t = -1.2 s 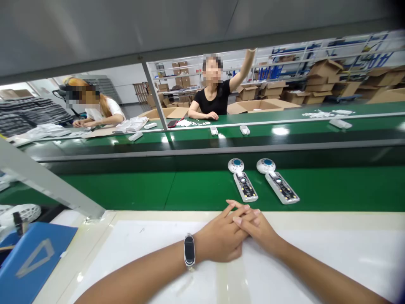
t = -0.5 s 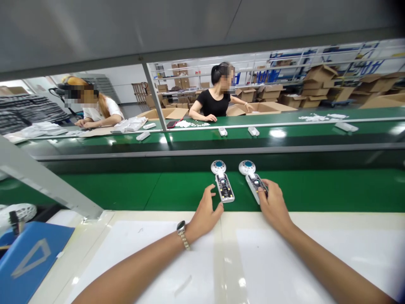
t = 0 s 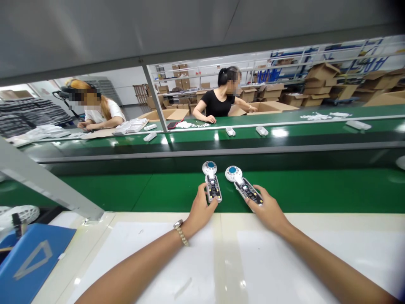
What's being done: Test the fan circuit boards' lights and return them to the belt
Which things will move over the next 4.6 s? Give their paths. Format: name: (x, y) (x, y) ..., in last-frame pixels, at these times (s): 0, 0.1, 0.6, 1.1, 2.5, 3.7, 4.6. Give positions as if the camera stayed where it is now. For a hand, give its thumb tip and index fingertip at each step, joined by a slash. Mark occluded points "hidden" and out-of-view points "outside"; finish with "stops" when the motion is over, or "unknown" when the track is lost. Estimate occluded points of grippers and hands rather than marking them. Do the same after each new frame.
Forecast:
white handheld fan with exposed circuit board: (212, 182) (209, 182) (210, 185) (216, 205) (219, 205) stops
white handheld fan with exposed circuit board: (245, 187) (244, 188) (243, 191) (245, 203) (240, 203) stops
left hand: (217, 196)/(211, 185) (214, 192)/(207, 183) (211, 187)/(211, 187) (221, 206)/(221, 196) (223, 212)/(224, 198) (226, 211)/(225, 197) (226, 214)/(223, 196)
right hand: (247, 197)/(251, 185) (249, 194)/(249, 189) (243, 211)/(240, 196) (243, 198)/(239, 192) (241, 206)/(237, 191) stops

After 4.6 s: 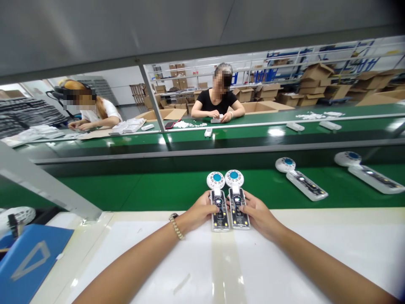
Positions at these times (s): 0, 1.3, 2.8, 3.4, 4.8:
white handheld fan with exposed circuit board: (218, 203) (216, 204) (200, 185) (137, 187) (137, 187)
white handheld fan with exposed circuit board: (237, 201) (235, 202) (263, 181) (200, 192) (200, 192)
white handheld fan with exposed circuit board: (302, 180) (302, 180) (302, 180) (212, 182) (197, 172)
white handheld fan with exposed circuit board: (370, 174) (370, 174) (370, 174) (370, 174) (262, 183)
left hand: (224, 212)/(221, 195) (225, 214)/(221, 195) (201, 183)/(195, 178) (215, 197)/(214, 183) (207, 187)/(189, 172)
right hand: (238, 206)/(233, 190) (238, 208)/(233, 190) (259, 182)/(259, 178) (263, 185)/(259, 179) (253, 190)/(253, 184)

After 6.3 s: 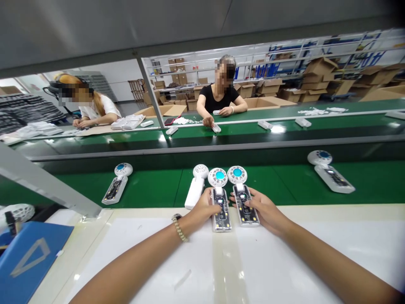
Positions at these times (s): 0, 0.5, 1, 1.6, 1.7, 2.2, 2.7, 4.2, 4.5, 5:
white handheld fan with exposed circuit board: (220, 201) (221, 202) (221, 200) (221, 201) (222, 201) (222, 198) (223, 197) (182, 174) (160, 177) (160, 177)
white handheld fan with exposed circuit board: (243, 198) (245, 199) (244, 198) (244, 197) (244, 198) (243, 198) (244, 198) (266, 179) (258, 179) (248, 179)
white handheld fan with exposed circuit board: (332, 173) (332, 173) (332, 173) (332, 173) (332, 173) (332, 173) (332, 173) (332, 173) (210, 177) (215, 176)
left hand: (223, 210)/(220, 192) (224, 209)/(221, 192) (223, 208)/(222, 192) (224, 209)/(221, 192) (225, 209)/(221, 192) (226, 211)/(221, 188) (226, 210)/(221, 189) (186, 171)/(180, 167) (216, 196)/(214, 188) (223, 205)/(216, 196)
right hand: (243, 202)/(238, 189) (243, 202)/(237, 189) (242, 202)/(236, 187) (243, 203)/(238, 187) (243, 202)/(237, 187) (244, 206)/(238, 187) (244, 206)/(237, 187) (261, 180)/(264, 173) (262, 185)/(262, 173) (240, 207)/(238, 189)

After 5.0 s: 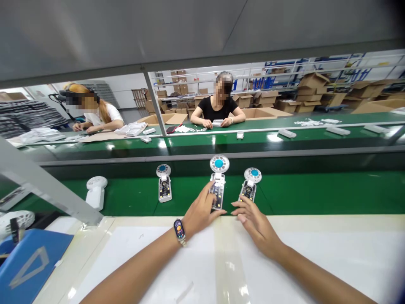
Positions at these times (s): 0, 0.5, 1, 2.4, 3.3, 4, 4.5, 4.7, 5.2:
white handheld fan with exposed circuit board: (218, 183) (241, 210) (240, 210) (238, 223) (241, 218) (239, 217) (244, 207) (234, 194) (221, 187)
left hand: (225, 212)/(218, 204) (239, 244)/(237, 208) (236, 231)/(234, 200) (227, 212)/(230, 193) (227, 212)/(229, 192) (227, 211)/(229, 192) (239, 245)/(242, 210) (231, 217)/(232, 199) (225, 213)/(228, 199)
right hand: (242, 215)/(240, 196) (241, 214)/(239, 194) (240, 216)/(235, 195) (236, 235)/(227, 204) (236, 235)/(227, 206) (237, 234)/(227, 205) (239, 208)/(233, 198) (240, 211)/(234, 199) (240, 216)/(231, 203)

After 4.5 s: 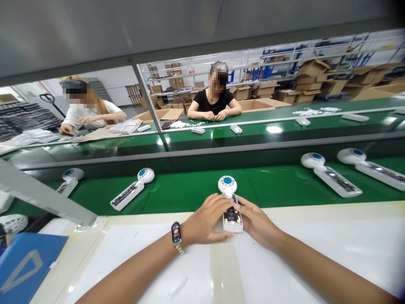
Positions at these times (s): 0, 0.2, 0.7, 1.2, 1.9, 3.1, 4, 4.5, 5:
white handheld fan with exposed circuit board: (230, 205) (223, 191) (210, 183) (65, 191) stops
white handheld fan with exposed circuit board: (332, 177) (332, 177) (332, 177) (332, 177) (332, 177) (332, 177) (332, 177) (206, 183) (196, 184)
white handheld fan with exposed circuit board: (373, 170) (373, 170) (373, 170) (373, 170) (373, 170) (373, 170) (373, 170) (373, 170) (232, 188)
left hand: (233, 241)/(236, 205) (226, 213)/(226, 195) (220, 208)/(223, 194) (225, 219)/(236, 208) (222, 219)/(236, 209) (222, 221)/(237, 212) (223, 221)/(236, 207) (211, 196)/(207, 184) (205, 192)/(196, 177)
right hand: (234, 203)/(228, 193) (234, 206)/(229, 194) (234, 211)/(226, 199) (236, 205)/(231, 214) (235, 208)/(232, 215) (236, 206)/(228, 210) (236, 208)/(228, 212) (269, 179)/(267, 174) (247, 191)/(250, 183)

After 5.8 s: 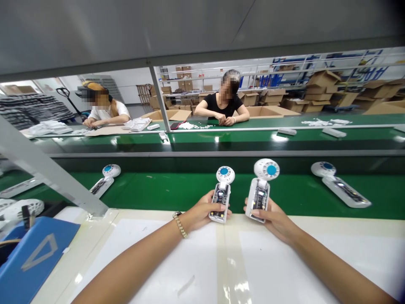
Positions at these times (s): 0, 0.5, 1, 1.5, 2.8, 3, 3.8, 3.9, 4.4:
white handheld fan with exposed circuit board: (221, 196) (222, 203) (223, 204) (223, 205) (224, 205) (224, 206) (224, 205) (224, 205) (216, 205)
white handheld fan with exposed circuit board: (261, 192) (249, 205) (249, 204) (249, 204) (249, 205) (250, 206) (251, 205) (251, 205) (264, 216)
left hand: (227, 207)/(223, 196) (229, 204)/(223, 196) (225, 210)/(223, 196) (228, 211)/(225, 197) (229, 212)/(225, 197) (230, 214)/(225, 197) (230, 216)/(226, 196) (230, 215)/(226, 196) (215, 186)/(225, 196)
right hand: (254, 209)/(252, 198) (245, 209)/(244, 195) (248, 208)/(244, 193) (248, 208)/(244, 193) (248, 209)/(244, 193) (249, 213)/(245, 193) (251, 215)/(246, 192) (251, 215)/(245, 192) (265, 194)/(250, 203)

